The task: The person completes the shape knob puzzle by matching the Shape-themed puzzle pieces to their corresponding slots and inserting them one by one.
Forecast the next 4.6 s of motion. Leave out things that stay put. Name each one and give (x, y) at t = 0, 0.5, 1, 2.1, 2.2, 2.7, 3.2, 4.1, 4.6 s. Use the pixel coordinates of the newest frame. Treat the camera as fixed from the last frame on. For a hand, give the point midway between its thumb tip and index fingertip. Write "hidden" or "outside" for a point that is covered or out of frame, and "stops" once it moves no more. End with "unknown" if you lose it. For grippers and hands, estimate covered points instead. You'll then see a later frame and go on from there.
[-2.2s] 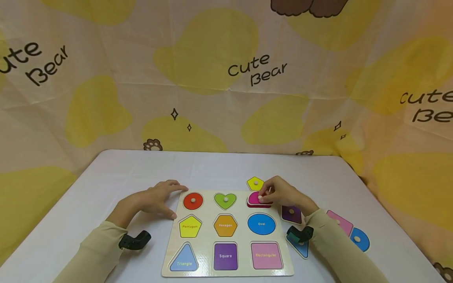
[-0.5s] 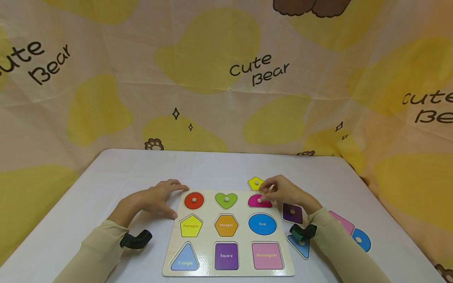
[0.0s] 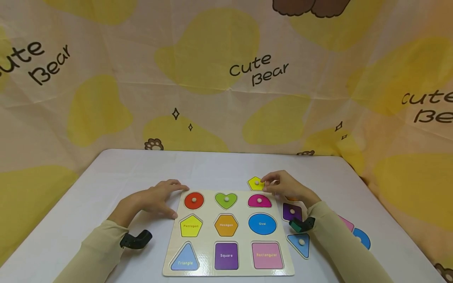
yellow pentagon puzzle piece: (256, 183) (256, 183) (256, 184) (255, 183) (255, 184) (249, 185) (241, 191) (225, 201) (216, 207)
right hand: (259, 187) (255, 182) (253, 183) (253, 183) (253, 183) (247, 184) (238, 190) (222, 202) (213, 208)

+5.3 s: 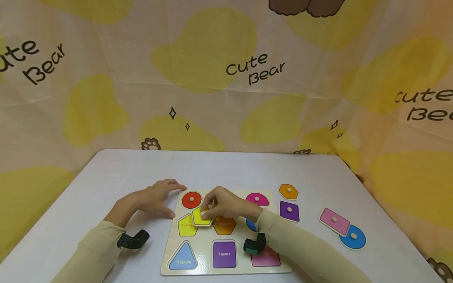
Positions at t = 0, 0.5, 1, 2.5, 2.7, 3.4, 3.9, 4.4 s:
yellow pentagon puzzle piece: (202, 217) (193, 223) (187, 225) stops
right hand: (199, 217) (190, 223) (184, 225) (183, 225) (183, 222) (198, 211) (210, 208) (224, 204)

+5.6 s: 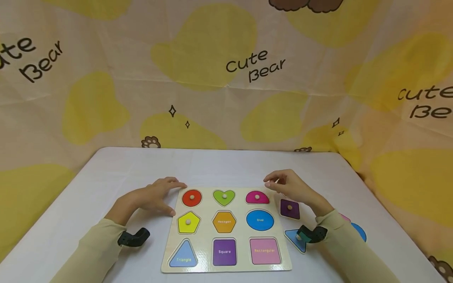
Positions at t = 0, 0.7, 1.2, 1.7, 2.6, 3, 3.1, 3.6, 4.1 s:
orange hexagon puzzle piece: (288, 190) (288, 190) (288, 189) (288, 188) (285, 183) (281, 182) (280, 182) (273, 186) (269, 189)
right hand: (263, 185) (281, 181) (284, 187) (286, 189) (284, 182) (280, 181) (279, 182) (272, 185) (267, 188)

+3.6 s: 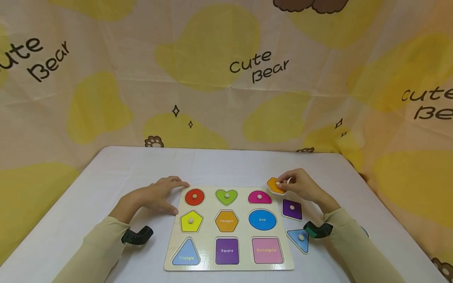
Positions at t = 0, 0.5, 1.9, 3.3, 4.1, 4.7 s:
orange hexagon puzzle piece: (277, 186) (272, 188) (253, 199) (230, 210) (226, 217) (226, 219)
right hand: (275, 185) (270, 188) (250, 198) (228, 210) (224, 218) (223, 220)

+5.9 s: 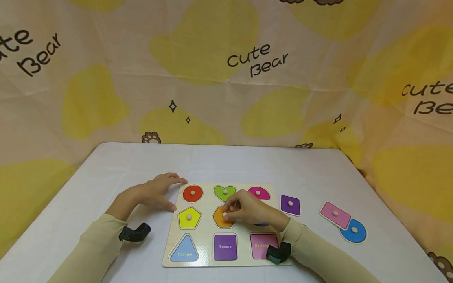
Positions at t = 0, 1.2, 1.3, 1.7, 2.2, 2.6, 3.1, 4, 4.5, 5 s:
right hand: (220, 218) (229, 202) (230, 200) (239, 195) (252, 193) (263, 191) (288, 191) (332, 209) (349, 225) (351, 230)

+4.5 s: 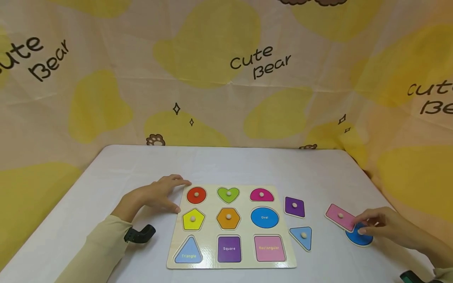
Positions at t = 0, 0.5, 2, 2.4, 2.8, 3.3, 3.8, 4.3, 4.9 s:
blue oval puzzle piece: (360, 233) (360, 234) (348, 229) (337, 228) (327, 226) (308, 224) (296, 221) (290, 216) (282, 210)
pink rectangle puzzle piece: (340, 217) (340, 217) (332, 212) (328, 212) (322, 212) (310, 212) (312, 218) (314, 224) (314, 224)
right hand: (355, 227) (356, 233) (349, 228) (337, 228) (326, 227) (309, 225) (298, 223) (292, 218) (283, 212)

